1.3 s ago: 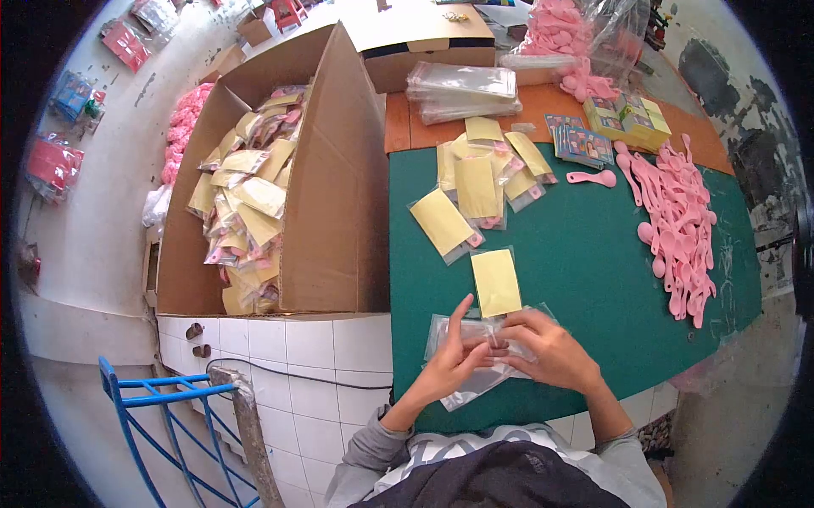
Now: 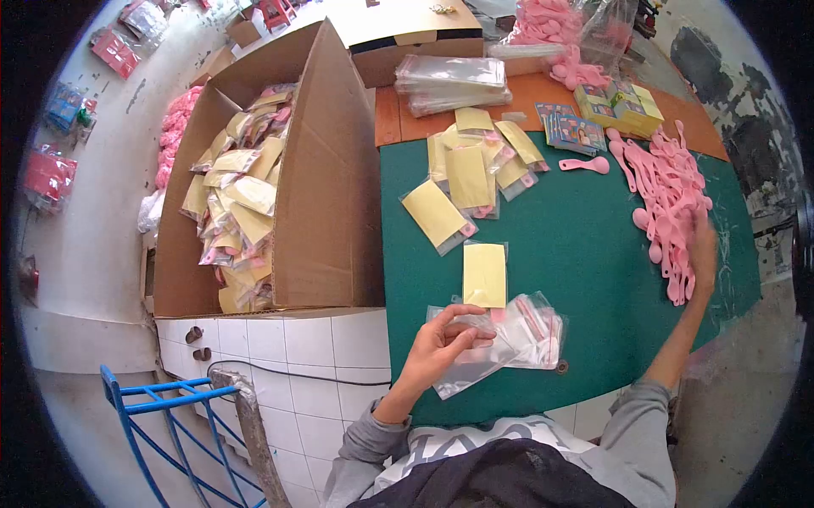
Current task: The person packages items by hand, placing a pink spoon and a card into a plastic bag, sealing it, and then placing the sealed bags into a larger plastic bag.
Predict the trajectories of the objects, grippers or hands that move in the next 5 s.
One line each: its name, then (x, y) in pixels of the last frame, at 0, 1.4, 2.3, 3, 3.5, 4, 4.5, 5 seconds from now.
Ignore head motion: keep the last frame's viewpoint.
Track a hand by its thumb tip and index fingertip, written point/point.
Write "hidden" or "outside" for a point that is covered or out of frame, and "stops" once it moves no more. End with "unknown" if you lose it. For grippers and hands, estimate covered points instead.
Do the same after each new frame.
clear packet with yellow card and pink spoon: (485, 277) (492, 303) (441, 198) hidden hidden hidden hidden hidden
bunch of yellow card packets: (473, 171) (473, 171) (473, 164) (493, 180) (172, 131) hidden hidden hidden
left hand: (475, 332)/(480, 311) (481, 347)/(473, 338) (467, 239)/(421, 193) (505, 167)/(468, 130) (161, 105)/(112, 88) (414, 469)/(422, 458) (574, 410)/(575, 397) (582, 414)/(589, 398)
right hand: (672, 232)/(672, 224) (520, 328)/(525, 330) (495, 153)/(513, 114) (503, 156)/(495, 132) (145, 89)/(177, 45) (465, 282)/(450, 263) (612, 158)/(611, 152) (638, 173)/(652, 163)

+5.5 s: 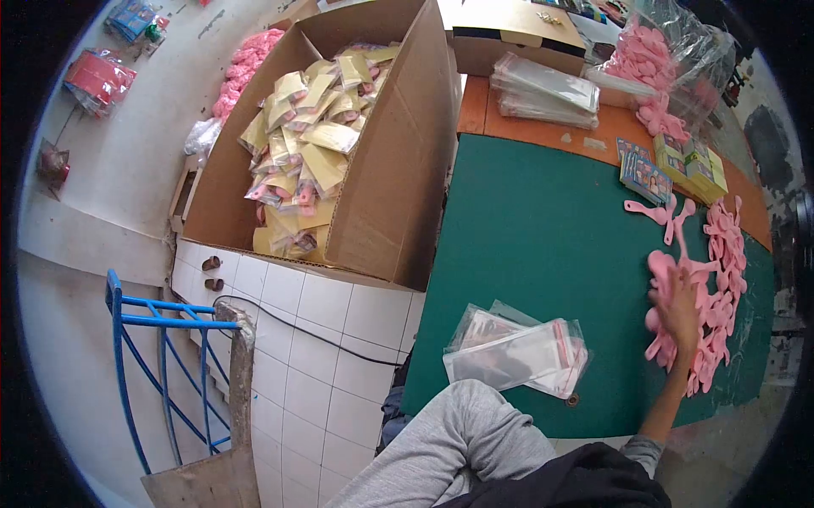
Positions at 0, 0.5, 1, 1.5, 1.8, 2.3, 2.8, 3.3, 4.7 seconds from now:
bunch of pink spoons: (672, 298) (635, 327) (650, 311) (650, 311) (650, 311) (650, 311) (650, 311) (665, 289) (699, 303)
pink plastic spoon: hidden (599, 311) (599, 311) (599, 311) (607, 310) (621, 341) (653, 341) (672, 299) (631, 297)
clear plastic bag: hidden hidden hidden hidden hidden hidden hidden (539, 351) (558, 321)
left hand: (563, 462)/(580, 449) (551, 475)/(575, 462) (522, 497)/(557, 492) (497, 497)/outside (526, 382)/(541, 357) (521, 380)/(574, 336) (542, 375)/(569, 328) (546, 344)/(546, 336) (568, 302)/(570, 280)
right hand: (655, 293)/(671, 268) (633, 250)/(645, 227) (726, 352)/(721, 337) (618, 345)/(625, 320) (616, 337)/(625, 316) (621, 365)/(624, 359) (643, 364)/(645, 351) (664, 306)/(670, 296) (664, 293)/(685, 283)

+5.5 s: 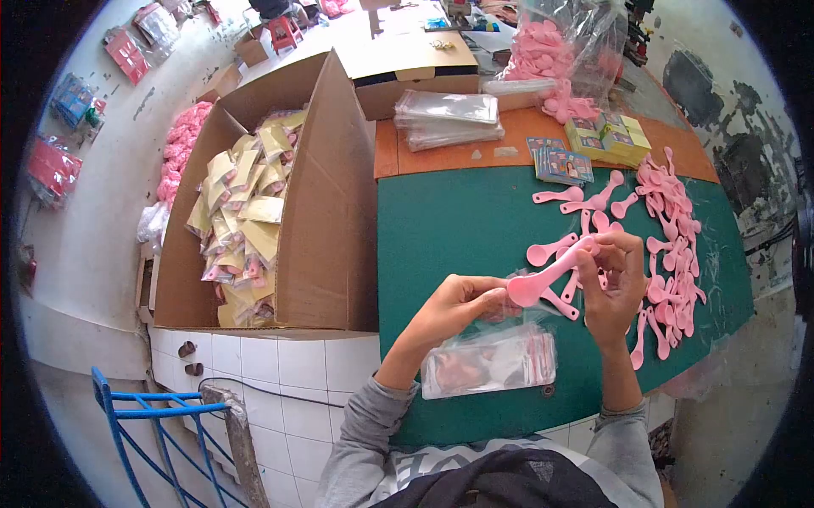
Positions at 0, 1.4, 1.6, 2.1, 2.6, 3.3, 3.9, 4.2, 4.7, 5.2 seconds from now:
pink plastic spoon: (548, 276) (476, 296) (473, 292) (468, 298) (485, 309) (490, 260) hidden hidden hidden hidden
clear plastic bag: (496, 311) (489, 270) (486, 274) (482, 284) (498, 296) (499, 248) (455, 254) (454, 254) (454, 256) (460, 252)
picture card with yellow back: hidden (570, 165) (525, 207) (519, 252) (509, 291) (492, 242) (453, 245) (452, 245) (452, 249) (454, 239)
left hand: (506, 292)/(516, 287) (474, 246)/(497, 243) (475, 244)/(495, 241) (473, 251)/(490, 248) (492, 288)/(487, 236) (457, 262)/(455, 233) (448, 306)/(431, 272) (451, 305)/(437, 268) (454, 291)/(427, 251) (458, 275)/(468, 273)
right hand: (580, 252)/(596, 239) (587, 158)/(592, 152) (555, 193)/(553, 187) (555, 232)/(549, 223) (506, 296)/(498, 279) (519, 246)/(532, 248) (475, 316)/(470, 296) (469, 315)/(470, 302) (476, 330)/(476, 317) (549, 239)/(552, 212)

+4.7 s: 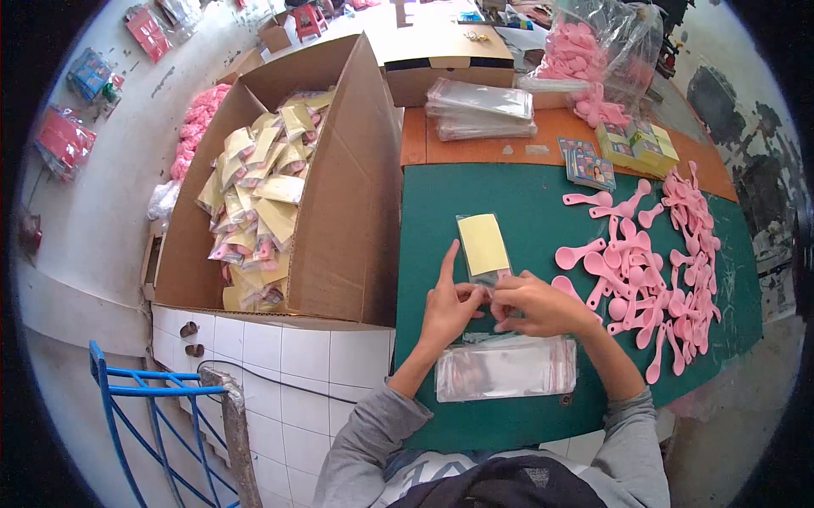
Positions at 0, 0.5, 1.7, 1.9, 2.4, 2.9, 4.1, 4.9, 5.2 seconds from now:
clear plastic bag: (485, 251) (489, 247) (478, 248) (475, 251) (473, 252) (481, 172) stops
picture card with yellow back: (483, 244) (483, 233) (477, 243) (473, 245) (472, 248) (480, 168) stops
pink plastic spoon: (577, 253) (577, 253) (577, 253) (577, 253) (577, 253) (575, 253) (549, 243) (554, 259) (575, 247)
clear plastic bag: hidden hidden hidden hidden hidden hidden (498, 292) (506, 287) (539, 269)
left hand: (480, 289)/(454, 244) (487, 271)/(497, 271) (473, 281)/(462, 279) (470, 280)/(454, 270) (471, 284)/(463, 257) (530, 302)/(526, 280) (508, 271)/(500, 258) (519, 273)/(520, 254) (547, 245)/(550, 244)
right hand: (501, 332)/(503, 318) (580, 242)/(585, 214) (506, 266)/(509, 265) (505, 268)/(510, 264) (501, 272)/(498, 245) (596, 251)/(593, 239) (569, 239)/(569, 234) (567, 248)/(575, 229) (585, 226)/(612, 207)

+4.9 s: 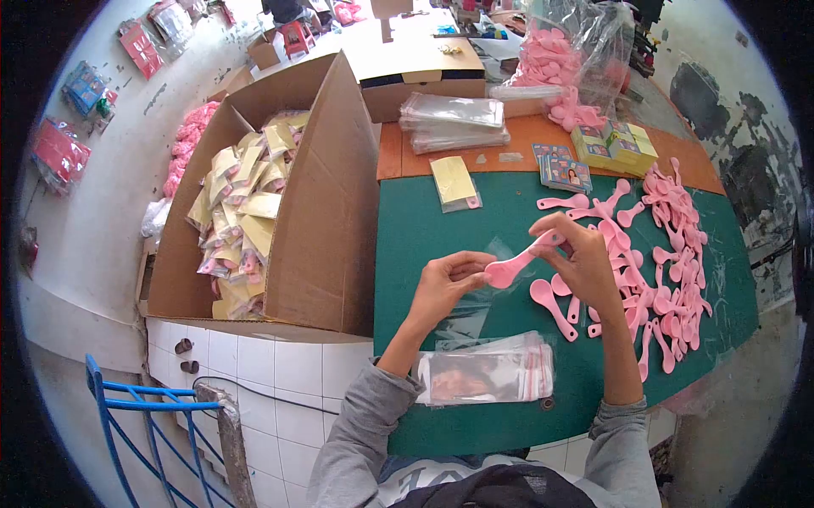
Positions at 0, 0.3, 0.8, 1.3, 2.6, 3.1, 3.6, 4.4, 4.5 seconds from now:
pink plastic spoon: (519, 262) (539, 248) (486, 236) (456, 262) (492, 283) (511, 255) hidden hidden hidden
clear plastic bag: (477, 292) (508, 273) (502, 216) (489, 232) (501, 267) (519, 242) (481, 236) (482, 252) (480, 251)
picture card with yellow back: hidden hidden hidden (576, 167) (518, 254) (510, 234) (483, 224) (480, 235) (480, 234)
left hand: (489, 278)/(490, 259) (514, 249)/(520, 248) (486, 189)/(500, 199) (480, 207)/(490, 217) (498, 256)/(493, 227) (467, 245)/(473, 211) (463, 277)/(456, 242) (463, 276)/(467, 244) (460, 275)/(473, 253)
right hand: (532, 250)/(540, 231) (549, 227)/(576, 206) (587, 146)/(582, 150) (591, 165)/(597, 166) (535, 257)/(548, 253) (540, 241)/(552, 240) (489, 282)/(487, 264) (560, 283)/(561, 275) (627, 220)/(626, 213)

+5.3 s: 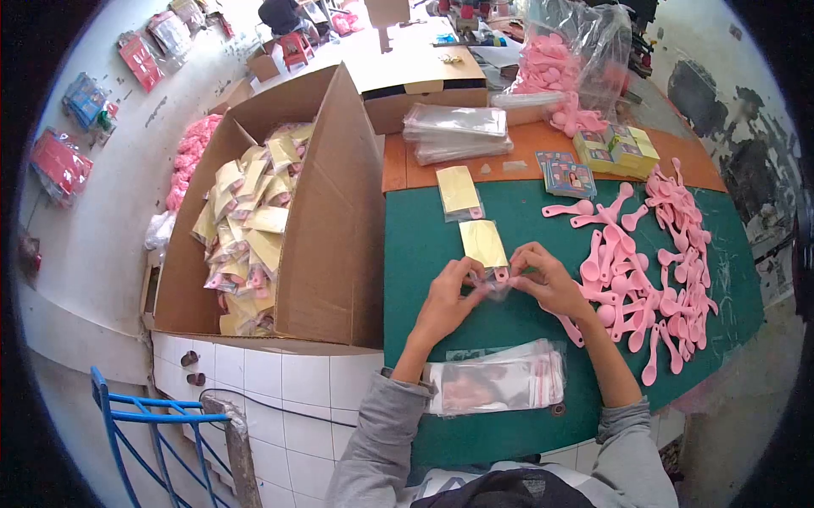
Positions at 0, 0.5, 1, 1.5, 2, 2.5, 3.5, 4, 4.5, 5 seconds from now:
clear plastic bag: (485, 253) (480, 251) (480, 253) (478, 235) (479, 205) stops
picture card with yellow back: (483, 244) (479, 246) (479, 248) (476, 230) (479, 198) stops
pink plastic spoon: hidden hidden hidden hidden (583, 272) (569, 260) (530, 280) (500, 298) (490, 310) (490, 303)
clear plastic bag: hidden hidden hidden hidden (501, 376) (504, 366) (509, 298) (516, 278) (506, 280) (508, 291)
picture card with yellow back: hidden hidden hidden hidden hidden hidden hidden (571, 177) (583, 170) (546, 249)
left hand: (481, 285)/(480, 274) (477, 278)/(469, 280) (475, 274)/(462, 272) (476, 256)/(469, 235) (518, 368)/(512, 353) (516, 348)/(510, 337) (513, 282)/(512, 283) (492, 270)/(509, 273) stops
right hand: (512, 282)/(515, 274) (502, 266)/(508, 268) (502, 267)/(508, 262) (564, 279)/(565, 260) (604, 284)/(598, 273) (586, 253)/(589, 240) (550, 253)/(550, 237) (583, 171)/(592, 176) (599, 169)/(602, 167) (589, 246)/(585, 235)

